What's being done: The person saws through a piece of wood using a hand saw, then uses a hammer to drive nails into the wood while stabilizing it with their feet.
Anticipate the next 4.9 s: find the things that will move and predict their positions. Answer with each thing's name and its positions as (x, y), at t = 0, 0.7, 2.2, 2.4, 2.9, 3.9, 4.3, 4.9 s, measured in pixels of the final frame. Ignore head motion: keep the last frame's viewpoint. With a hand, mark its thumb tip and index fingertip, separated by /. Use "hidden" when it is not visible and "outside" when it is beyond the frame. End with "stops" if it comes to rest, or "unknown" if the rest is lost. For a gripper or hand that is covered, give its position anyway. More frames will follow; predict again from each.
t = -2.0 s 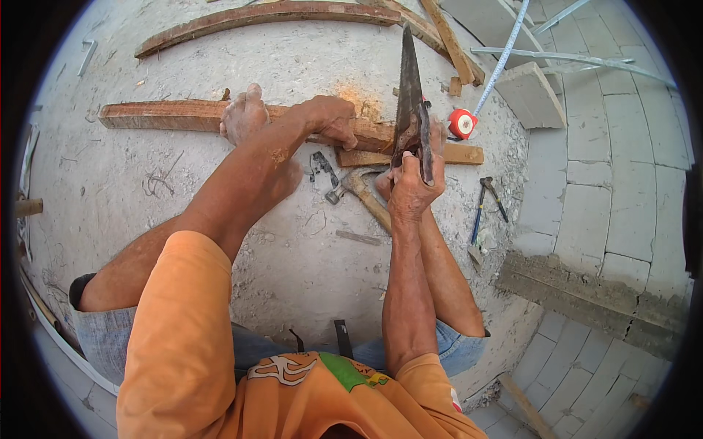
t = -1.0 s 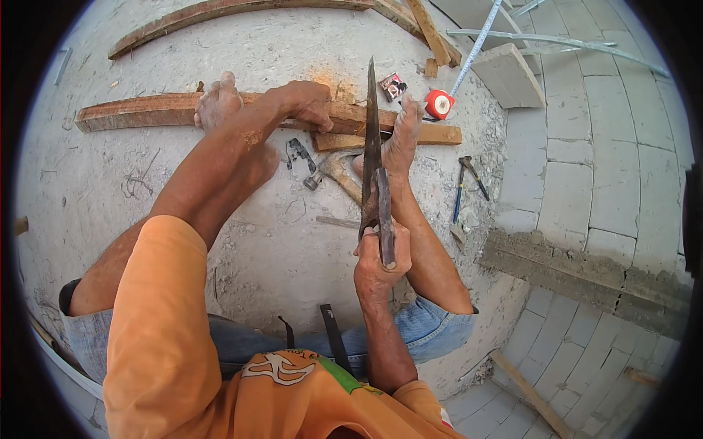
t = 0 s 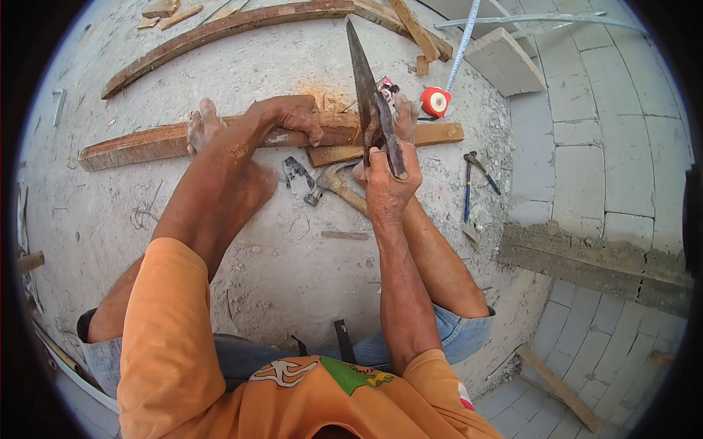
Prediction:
hand saw: (373, 104) (370, 98) (369, 165) (371, 140) (378, 113) (376, 183) (374, 186) (370, 161)
reddish-brown wooden beam: (233, 132) (235, 129) (245, 129) (240, 128) (247, 132) (246, 138) (239, 137) (234, 138)
right hand: (377, 149)/(383, 143) (372, 131)/(377, 124) (365, 215)/(374, 213) (375, 179)/(382, 171) (381, 148)/(388, 142) (381, 245)/(399, 224) (377, 254)/(399, 228) (379, 224)/(392, 199)

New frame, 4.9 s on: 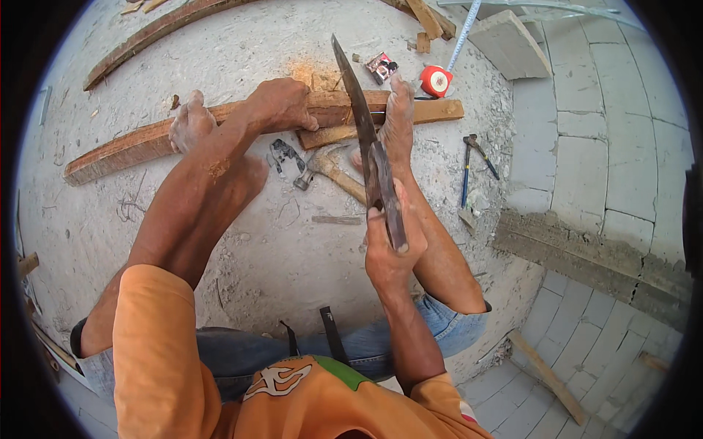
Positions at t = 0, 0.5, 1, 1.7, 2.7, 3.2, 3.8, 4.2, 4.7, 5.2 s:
hand saw: (369, 148) (402, 151) (376, 166) (374, 130) (407, 146) (388, 120) (376, 149) (375, 172) (380, 117) (370, 126)
reddish-brown wooden beam: (225, 121) (241, 113) (232, 122) (232, 123) (257, 117) (242, 117) (236, 118) (231, 118) (252, 112) (240, 115)
left hand: (312, 128)/(293, 110) (311, 123)/(297, 101) (309, 131)/(295, 108) (308, 126)/(295, 106) (318, 135)/(308, 114) (322, 139)/(302, 100) (319, 140)/(302, 106) (314, 141)/(297, 107) (326, 133)/(312, 98) (322, 136)/(309, 105)
right hand: (377, 214)/(391, 189) (404, 222)/(419, 199) (381, 236)/(400, 210) (376, 184)/(397, 157) (395, 210)/(421, 184) (384, 175)/(406, 147) (377, 213)/(397, 186) (380, 216)/(396, 187) (383, 164)/(400, 137) (374, 181)/(392, 156)

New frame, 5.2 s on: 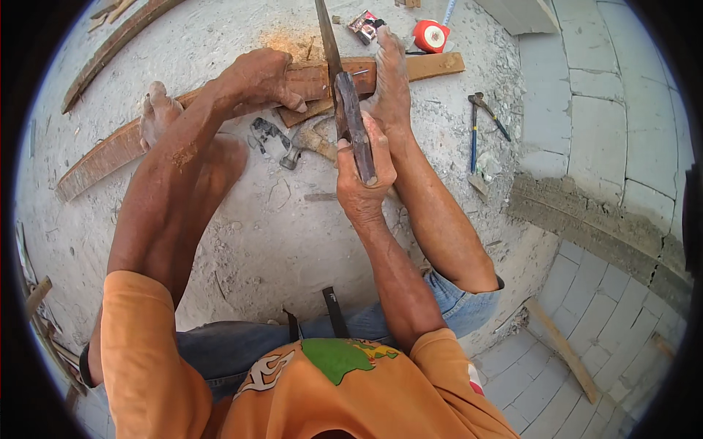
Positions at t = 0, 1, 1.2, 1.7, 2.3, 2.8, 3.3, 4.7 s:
hand saw: (342, 88) (342, 101) (351, 150) (348, 136) (339, 140) (344, 81) (359, 152) (432, 105)
reddish-brown wooden beam: (202, 103) (197, 101) (198, 99) (194, 97) (206, 89) (205, 93) (207, 88) (213, 86)
left hand: (294, 107)/(276, 77) (290, 113)/(280, 67) (282, 107)/(274, 74) (274, 102)/(268, 71) (279, 97)/(273, 65) (280, 101)/(274, 71) (280, 98)/(275, 66) (280, 75)/(269, 68)
right hand: (355, 150)/(373, 119) (348, 166)/(368, 132) (360, 223)/(378, 188) (352, 189)/(370, 153) (332, 218)/(356, 180) (348, 136)/(367, 104) (367, 231)/(387, 198) (412, 184)/(449, 155)

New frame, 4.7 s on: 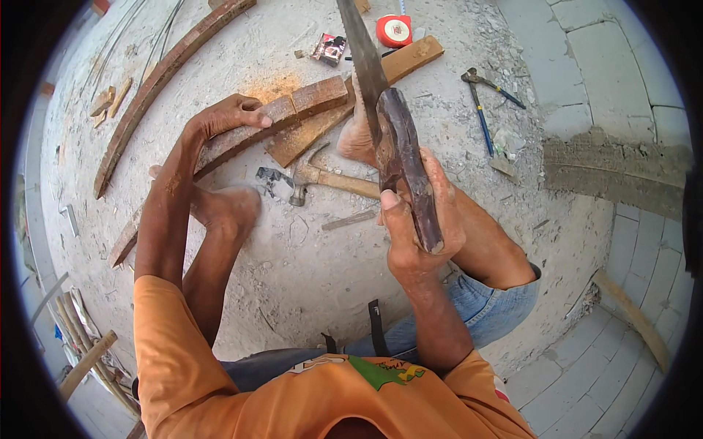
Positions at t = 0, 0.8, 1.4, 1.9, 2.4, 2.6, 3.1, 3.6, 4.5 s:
hand saw: (384, 110) (337, 98) (339, 94) (346, 109) (359, 122) (344, 112) (338, 82) (355, 131) (347, 117)
reddish-brown wooden beam: (215, 150) (208, 168) (199, 174) (206, 175) (201, 170) (204, 175) (204, 168) (207, 172) (201, 170)
left hand: (266, 124)/(262, 118) (289, 117)/(275, 118) (288, 109)/(266, 128) (282, 102)/(265, 128) (275, 98)/(259, 122) (270, 85)/(256, 112) (277, 94)/(258, 121) (277, 94)/(262, 122) (276, 105)/(258, 129)
right hand: (391, 197)/(421, 155) (327, 172)/(336, 131) (318, 167)/(328, 129) (322, 188)/(326, 146) (339, 207)/(345, 167) (331, 209)/(332, 167) (323, 146)/(329, 110) (348, 232)/(355, 189) (336, 201)/(338, 159)

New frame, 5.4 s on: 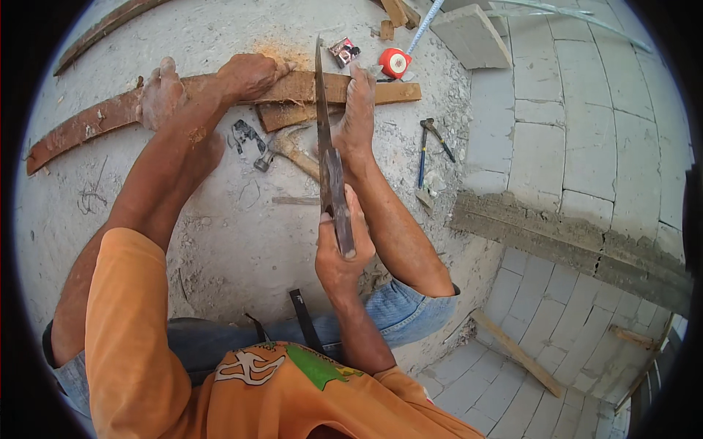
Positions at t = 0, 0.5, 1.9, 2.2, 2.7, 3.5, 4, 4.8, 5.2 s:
hand saw: (330, 154) (310, 164) (425, 204) stops
reddish-brown wooden beam: (185, 92) (170, 101) (173, 102) (173, 102) (150, 35) hidden (82, 45) hidden (84, 44)
claw hammer with wooden handle: (304, 161) (304, 161) (304, 161) (304, 161) (304, 161) (277, 185) (651, 165) (307, 110) (296, 148)
left hand: (292, 64)/(258, 76) (277, 72)/(245, 87) (50, 123)/(38, 170) (73, 115)/(54, 161) unknown
right hand: (328, 204)/(347, 174) (309, 229)/(333, 196) (327, 107)/(348, 58) (323, 109)/(350, 60) (517, 245)/(526, 235) (276, 196)/(279, 196) (610, 125)/(609, 119) (283, 120)/(285, 121) (279, 119)/(285, 111)

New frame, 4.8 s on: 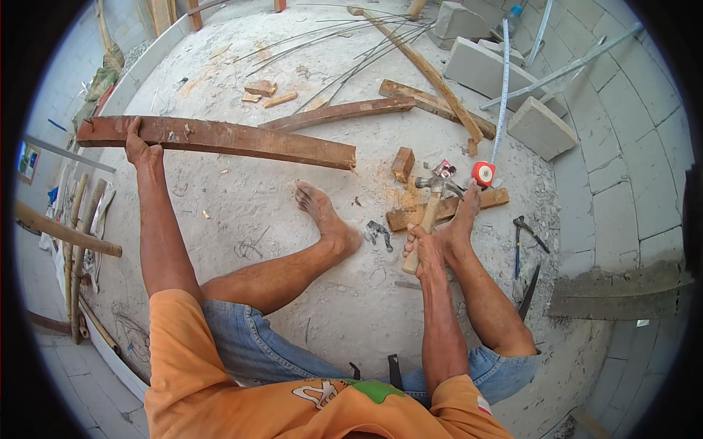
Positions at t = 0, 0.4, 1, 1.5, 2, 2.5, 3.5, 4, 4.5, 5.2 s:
reddish-brown wooden beam: (218, 137) (257, 137) (294, 183) (299, 193) (281, 193) (278, 157) (175, 58) (261, 196) (280, 208) (277, 207)
claw hammer with wooden handle: (428, 217) (420, 242) (402, 269) (402, 269) (402, 269) (402, 269) (435, 253) (413, 239) (434, 236) (442, 274)
left hand: (139, 118)/(136, 117) (143, 145)/(144, 139) (181, 145)/(201, 131) (208, 145)/(225, 125) (183, 133)/(212, 113) (190, 101)/(227, 83) unknown
right hand: (413, 224)/(414, 226) (409, 222)/(414, 218) (447, 280)/(462, 219) (433, 308)/(448, 271) (413, 308)/(425, 281) (402, 312)/(412, 291) (421, 268)/(439, 252) (407, 258)/(414, 250) (429, 230)/(431, 234) (445, 256)/(455, 241)

